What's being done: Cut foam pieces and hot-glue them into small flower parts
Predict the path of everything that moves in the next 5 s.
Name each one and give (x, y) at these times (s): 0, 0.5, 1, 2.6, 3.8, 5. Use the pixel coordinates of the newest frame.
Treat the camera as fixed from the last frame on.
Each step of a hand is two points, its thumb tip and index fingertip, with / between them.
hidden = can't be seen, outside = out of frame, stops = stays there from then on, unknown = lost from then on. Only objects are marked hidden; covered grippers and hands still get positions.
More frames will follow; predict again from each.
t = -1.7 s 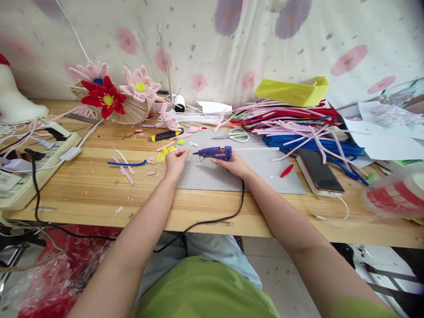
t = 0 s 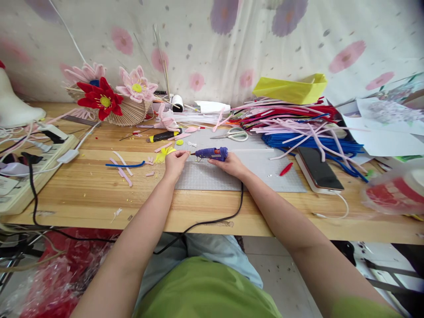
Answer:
blue hot glue gun: (215, 154) (217, 152) (216, 154) hidden (239, 142) (239, 142)
left hand: (190, 152)/(190, 153) (190, 151)/(190, 152) (190, 151)/(190, 152) (185, 149)/(183, 150) (193, 158)/(191, 149) (185, 151)/(177, 146)

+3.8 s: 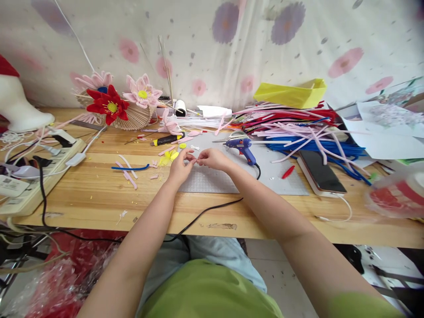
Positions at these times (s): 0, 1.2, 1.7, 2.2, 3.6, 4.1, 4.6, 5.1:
white-handled scissors: (231, 140) (231, 139) (242, 125) (229, 118) (219, 156) (222, 159) stops
small white foam strip: (196, 160) (186, 156) (186, 156) (185, 157) (187, 155) (192, 157) (194, 156) (195, 158)
left hand: (197, 161)/(194, 152) (188, 154)/(181, 150) (187, 153)/(181, 150) (185, 152)/(179, 150) (187, 152)/(179, 151) (188, 152)/(182, 152) (193, 154)/(186, 152) (196, 155)/(188, 152)
right hand: (198, 162)/(199, 165) (241, 141)/(235, 137) (247, 133)/(243, 133) (245, 126)/(242, 123) (204, 162)/(199, 158) (191, 155)/(197, 150) (192, 154)/(199, 150) (194, 153)/(199, 149)

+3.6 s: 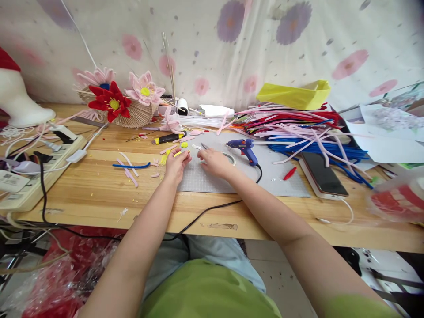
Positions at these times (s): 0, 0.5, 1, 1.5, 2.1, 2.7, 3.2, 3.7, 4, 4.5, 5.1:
white-handled scissors: (221, 155) (224, 159) (224, 159) (224, 159) (224, 159) (216, 154) (209, 156) (207, 161) (207, 161) (210, 156) (208, 162)
small white foam strip: (189, 155) (193, 156) (195, 155) (197, 157) (197, 155) (193, 156) stops
left hand: (189, 151)/(180, 150) (190, 151)/(184, 151) (195, 153)/(188, 151) (197, 154)/(190, 151) (198, 156)/(187, 149) (196, 155)/(182, 148) (194, 155)/(181, 147) (194, 160)/(183, 145) stops
right hand: (205, 161)/(200, 158) (193, 154)/(199, 150) (194, 153)/(200, 149) (196, 152)/(201, 149) (196, 148)/(200, 148) (222, 160)/(225, 160) (208, 164)/(212, 160) (203, 170)/(210, 164) (204, 169)/(211, 164) (207, 162)/(214, 162) (205, 170)/(212, 165)

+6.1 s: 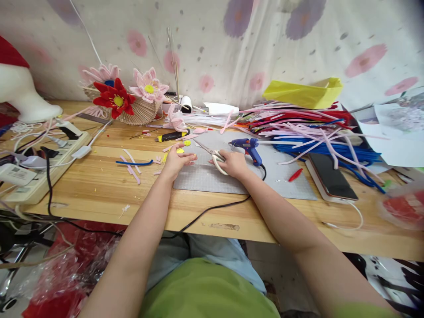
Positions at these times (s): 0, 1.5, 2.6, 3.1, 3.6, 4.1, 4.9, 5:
white-handled scissors: (214, 155) (226, 146) (217, 146) (220, 145) (219, 144) (218, 144) (217, 145) (221, 144)
small white foam strip: (195, 157) (199, 158) (206, 158) stops
left hand: (196, 156)/(185, 146) (200, 161)/(193, 147) (207, 163)/(198, 148) (208, 158)/(197, 149) (203, 153)/(197, 150) (209, 157)/(200, 150) stops
right hand: (211, 160)/(220, 160) (218, 151)/(219, 152) (208, 154)/(212, 154) (207, 152)/(213, 154) (208, 153)/(214, 153) (208, 154)/(213, 154) (209, 154)/(213, 154) (212, 152)/(216, 153)

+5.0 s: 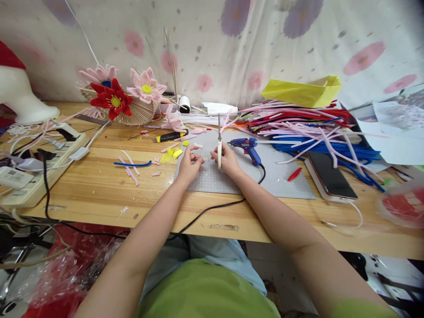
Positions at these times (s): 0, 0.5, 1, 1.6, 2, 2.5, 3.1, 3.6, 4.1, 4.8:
white-handled scissors: (220, 144) (230, 144) (229, 143) (227, 144) (224, 144) (219, 142) (211, 130) (225, 120) (240, 132) (263, 149)
small white foam strip: (203, 160) (204, 156) (211, 155) (199, 153) hidden hidden hidden hidden hidden hidden
left hand: (204, 158)/(199, 149) (202, 156)/(202, 144) (206, 156)/(212, 141) (188, 155)/(188, 145) (183, 156)/(181, 145) (180, 149)/(170, 145) (183, 151)/(174, 146) (184, 154)/(176, 146) (187, 155)/(179, 147) (190, 158)/(185, 147)
right hand: (211, 153)/(215, 153) (220, 151)/(223, 152) (220, 152)/(222, 152) (219, 153)/(221, 153) (218, 153)/(221, 154) (218, 150)/(219, 150) (215, 133)/(217, 130) (228, 125)/(231, 119) unknown

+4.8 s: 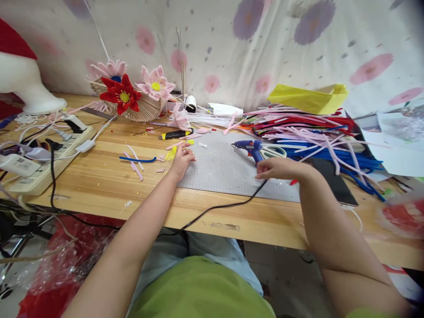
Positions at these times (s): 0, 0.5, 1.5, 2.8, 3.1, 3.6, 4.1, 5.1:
left hand: (195, 157)/(190, 146) (192, 154)/(186, 144) (164, 140)/(159, 143) (196, 161)/(201, 148) (203, 163)/(210, 146) (204, 158)/(206, 141) (215, 153)/(211, 139) (202, 151)/(200, 135)
right hand: (255, 175)/(259, 175) (201, 159)/(196, 152) (187, 161)/(186, 160) (222, 157)/(213, 152) (220, 155)/(214, 149) (224, 156)/(217, 142) (220, 158)/(213, 145) (229, 152)/(226, 137)

